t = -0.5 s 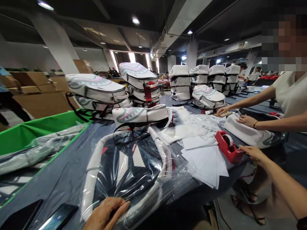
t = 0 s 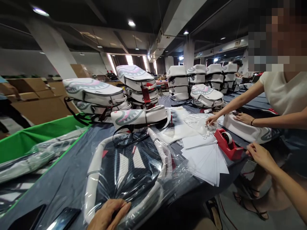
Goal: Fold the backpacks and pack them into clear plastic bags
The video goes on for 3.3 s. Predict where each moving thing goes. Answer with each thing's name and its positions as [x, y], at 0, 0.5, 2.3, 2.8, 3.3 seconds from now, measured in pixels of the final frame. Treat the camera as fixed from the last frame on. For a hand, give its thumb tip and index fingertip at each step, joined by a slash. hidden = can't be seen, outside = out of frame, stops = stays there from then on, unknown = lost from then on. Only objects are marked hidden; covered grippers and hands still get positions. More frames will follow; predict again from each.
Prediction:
backpack in clear plastic bag: [134, 170] [138, 169] [130, 176] [134, 173] [138, 170]
right hand: [242, 145]/[246, 148] [183, 168]/[189, 172] [234, 137]/[237, 143] [240, 145]/[244, 150] unknown

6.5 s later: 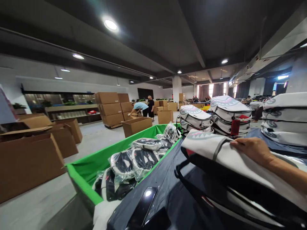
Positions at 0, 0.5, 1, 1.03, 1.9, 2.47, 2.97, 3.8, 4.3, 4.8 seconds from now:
white shark-print backpack with black back: [235, 169] outside outside outside [225, 215] outside outside outside outside outside

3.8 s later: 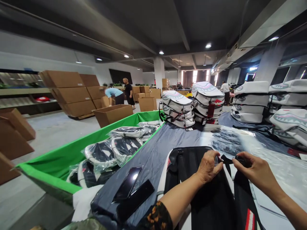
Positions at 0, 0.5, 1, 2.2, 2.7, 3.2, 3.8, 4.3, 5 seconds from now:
white shark-print backpack with black back: [204, 188] [202, 200] [203, 202] [192, 164] [199, 168] [202, 182] [204, 210] [198, 202] [190, 180]
left hand: [225, 163]/[225, 156] [206, 191]/[212, 198] outside [174, 146]/[174, 141] [180, 146]/[181, 149] [180, 146]/[183, 147] [185, 171]/[186, 171] [201, 175]/[193, 160] [196, 170]/[190, 160]
right hand: [230, 160]/[234, 162] [236, 158]/[231, 152] [195, 157]/[192, 149] [178, 146]/[179, 151] [193, 145]/[195, 150] [213, 148]/[211, 144] [207, 174]/[203, 169] [199, 160]/[199, 157] [194, 148]/[196, 147]

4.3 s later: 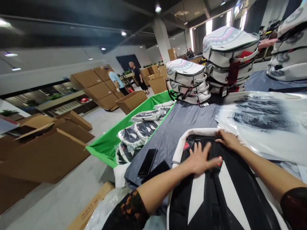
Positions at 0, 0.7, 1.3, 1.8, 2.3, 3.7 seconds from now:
white shark-print backpack with black back: [216, 182] [206, 159] [210, 176] [209, 177] [211, 177] [209, 166]
clear plastic bag: [264, 123] [264, 123] [264, 123] [264, 123] [264, 123] [257, 118]
left hand: [218, 158]/[208, 141] [212, 151]/[205, 140] [211, 166]/[210, 166] [215, 184]/[214, 176] [209, 182]/[210, 164] [225, 177]/[216, 153]
right hand: [216, 139]/[216, 136] [210, 126]/[212, 124] [211, 175]/[204, 163] [210, 175]/[204, 169] [206, 209]/[201, 209] [264, 109]/[269, 120]

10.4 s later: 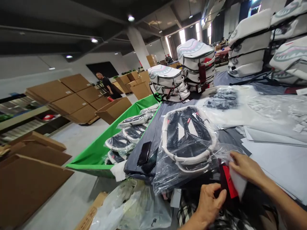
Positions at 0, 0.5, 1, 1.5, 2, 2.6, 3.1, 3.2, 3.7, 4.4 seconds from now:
red hang tags with translucent sheet: [232, 181] [233, 178] [234, 181] [222, 179] [234, 177] [228, 170] [227, 171] [228, 170] [230, 162] [238, 176]
left hand: [224, 187]/[226, 195] [231, 176]/[236, 179] [223, 171]/[225, 175] [217, 174]/[221, 176] [212, 175]/[215, 165] [219, 176]/[222, 178] [221, 165]/[223, 165] [222, 169]/[223, 171] [243, 180]/[240, 168] [228, 175]/[228, 173]
right hand: [229, 160]/[228, 159] [233, 176]/[231, 162] unknown

